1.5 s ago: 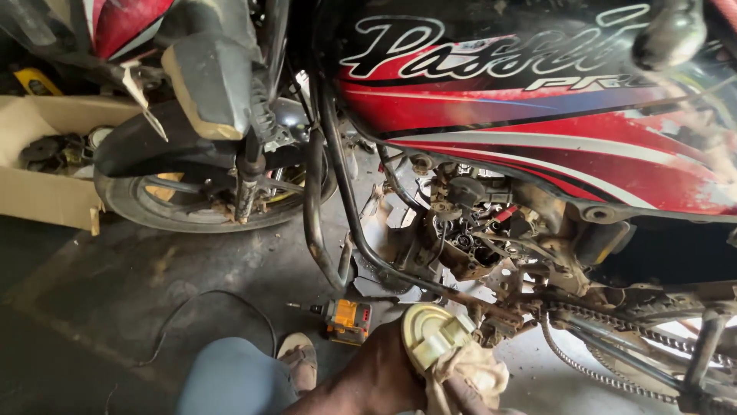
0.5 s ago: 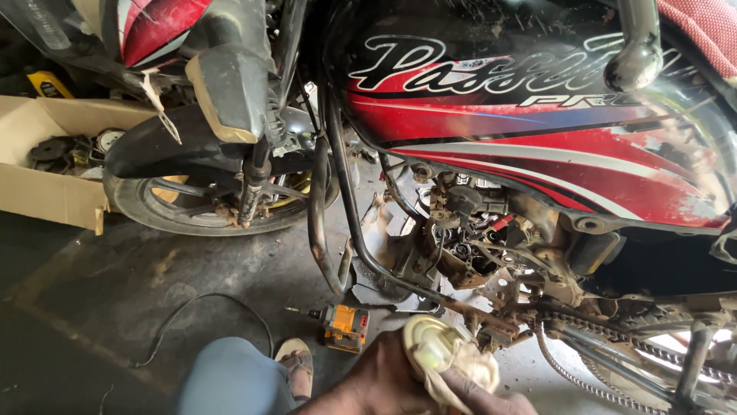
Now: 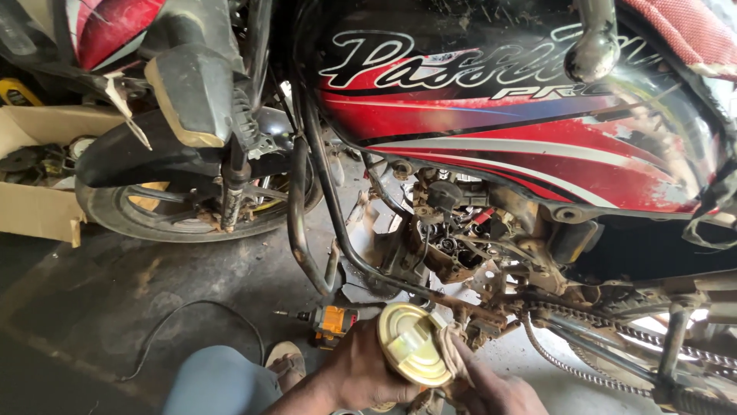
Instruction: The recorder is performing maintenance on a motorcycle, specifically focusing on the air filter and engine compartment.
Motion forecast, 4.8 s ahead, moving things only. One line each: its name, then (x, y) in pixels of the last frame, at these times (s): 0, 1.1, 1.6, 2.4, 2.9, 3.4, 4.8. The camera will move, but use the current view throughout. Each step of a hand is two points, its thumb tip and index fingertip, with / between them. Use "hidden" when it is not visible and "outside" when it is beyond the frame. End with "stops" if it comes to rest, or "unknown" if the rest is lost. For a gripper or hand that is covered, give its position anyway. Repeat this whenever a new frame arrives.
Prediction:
gold perforated air filter cylinder: (415, 348) (399, 340) (413, 353) (430, 369) (387, 320) (410, 300) (429, 298)
dirty beige rag: (454, 360) (498, 349) (487, 364) (445, 395) (508, 363) (457, 341) (474, 329)
left hand: (425, 392)/(422, 331) (400, 392)/(411, 317) unknown
right hand: (463, 390)/(452, 332) (531, 368)/(523, 339) (497, 361)/(501, 338) (470, 397)/(467, 373) (533, 335)/(530, 317) (469, 342)/(489, 321) (478, 320)/(473, 318)

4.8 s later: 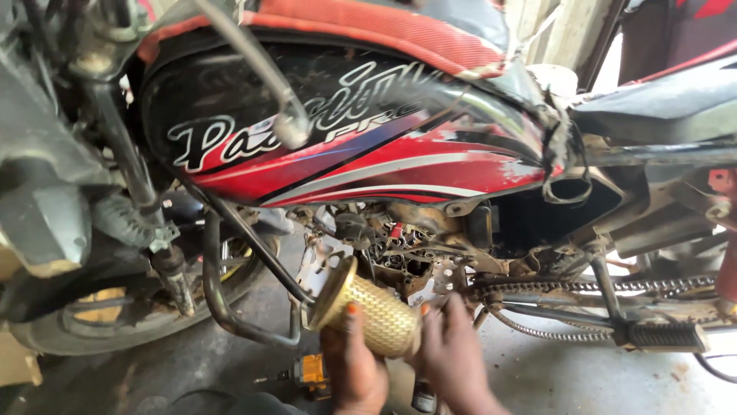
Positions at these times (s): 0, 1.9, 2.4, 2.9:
gold perforated air filter cylinder: (371, 314) hidden hidden (352, 320)
dirty beige rag: (428, 323) (425, 312) (417, 322) (424, 340)
right hand: (428, 314)/(425, 313) (417, 311)/(422, 306) (408, 307)/(412, 311) (410, 336)/(415, 337)

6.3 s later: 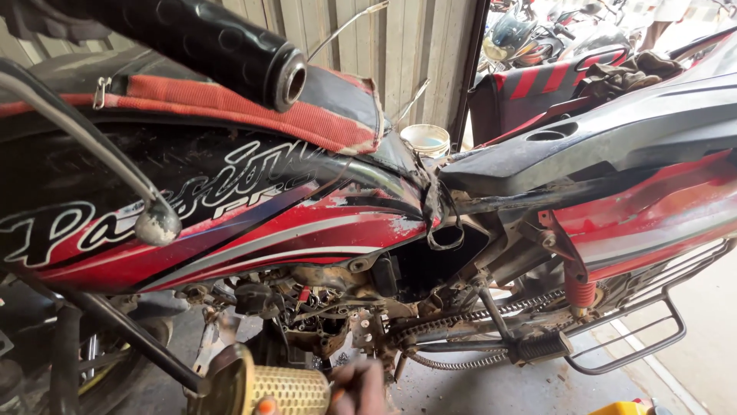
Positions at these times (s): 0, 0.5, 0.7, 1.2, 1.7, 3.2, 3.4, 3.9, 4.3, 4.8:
gold perforated air filter cylinder: hidden hidden hidden (276, 397) (306, 392) (287, 413) (292, 408) (300, 412) (296, 413) (293, 406)
dirty beige rag: (343, 392) (390, 360) (408, 382) (383, 400) (384, 395) (367, 405) outside (374, 385) (390, 399) (390, 413)
right hand: (348, 385)/(352, 369) (398, 346)/(403, 330) (411, 365)/(408, 344) (388, 395)/(378, 378) (389, 389)/(377, 380) (360, 409)/(366, 399) outside (373, 382)/(372, 380) (395, 408)/(377, 392) (396, 414)/(392, 391)

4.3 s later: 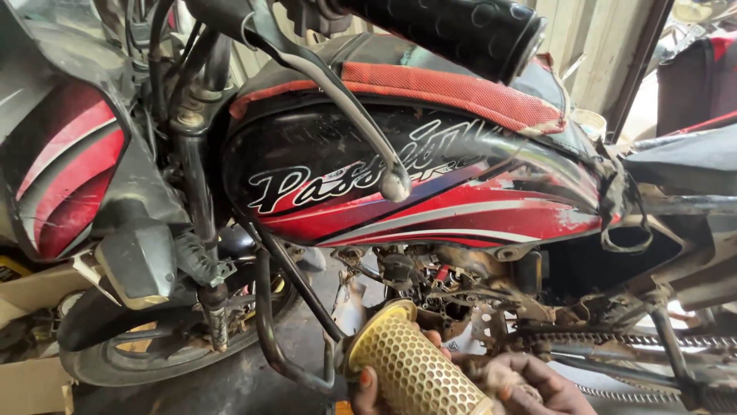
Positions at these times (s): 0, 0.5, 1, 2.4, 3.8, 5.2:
gold perforated air filter cylinder: (418, 371) (410, 364) (406, 373) (379, 370) (405, 368) (384, 354)
dirty beige rag: (502, 385) (504, 399) (483, 388) (532, 368) (476, 398) (541, 343)
left hand: (357, 368)/(403, 321) (360, 353)/(389, 325) (357, 353)/(384, 332) (317, 358)/(367, 318) (372, 344)/(399, 327) (341, 340)/(375, 316)
right hand: (507, 396)/(488, 374) (511, 401)/(508, 378) (468, 380)/(470, 372) (528, 351)/(527, 322) (475, 400)/(475, 383) (522, 338)/(515, 323)

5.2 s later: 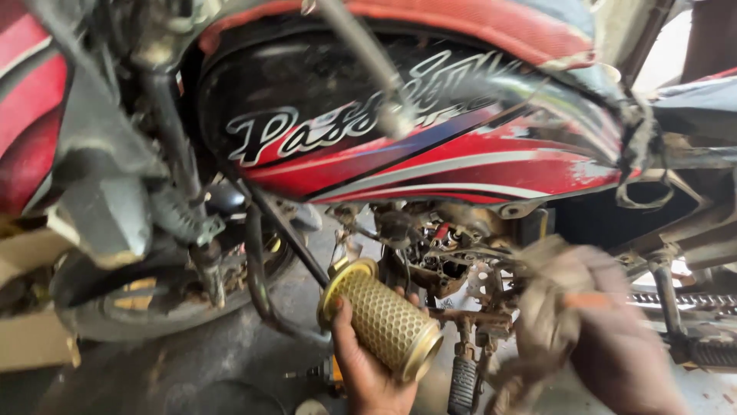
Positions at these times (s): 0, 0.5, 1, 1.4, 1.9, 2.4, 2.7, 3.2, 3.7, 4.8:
gold perforated air filter cylinder: (381, 319) (374, 324) (383, 310) (387, 315) (393, 310) (354, 312) (364, 304) (404, 318) (437, 343) (420, 348)
dirty beige rag: (544, 317) (498, 344) (460, 366) (435, 381) (451, 340) (479, 322) (420, 339) (481, 323) (455, 296) (465, 329)
left hand: (337, 303)/(374, 281) (310, 305)/(383, 282) (332, 297)/(374, 281) (350, 298)/(381, 286) (348, 299)/(385, 283) (310, 292)/(370, 279) (321, 290)/(380, 278) (371, 291)/(401, 275) (404, 304)/(413, 288) (377, 314)/(442, 313)
right hand: (525, 311)/(518, 295) (504, 356)/(499, 341) unknown

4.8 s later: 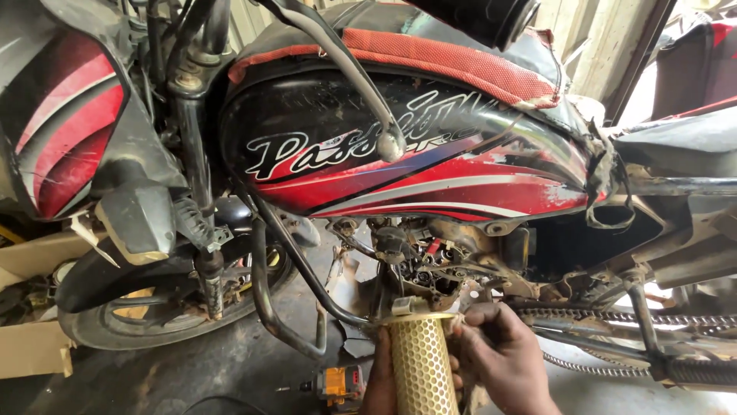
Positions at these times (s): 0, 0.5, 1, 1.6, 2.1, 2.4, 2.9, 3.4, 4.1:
gold perforated air filter cylinder: (420, 363) (405, 356) (392, 350) (403, 374) (435, 382) (465, 390) (407, 367) (394, 333) (428, 354)
dirty beige rag: (463, 346) (485, 329) (438, 380) (525, 319) (519, 317) (514, 326) (462, 374) (426, 356) (443, 394)
right hand: (460, 329)/(464, 325) (479, 329)/(484, 324) (462, 384)/(453, 351) (528, 306)/(508, 300) (527, 303)/(489, 297) (555, 296)/(513, 329) (474, 347)/(433, 350) (425, 368)/(433, 338) (449, 384)/(455, 333)

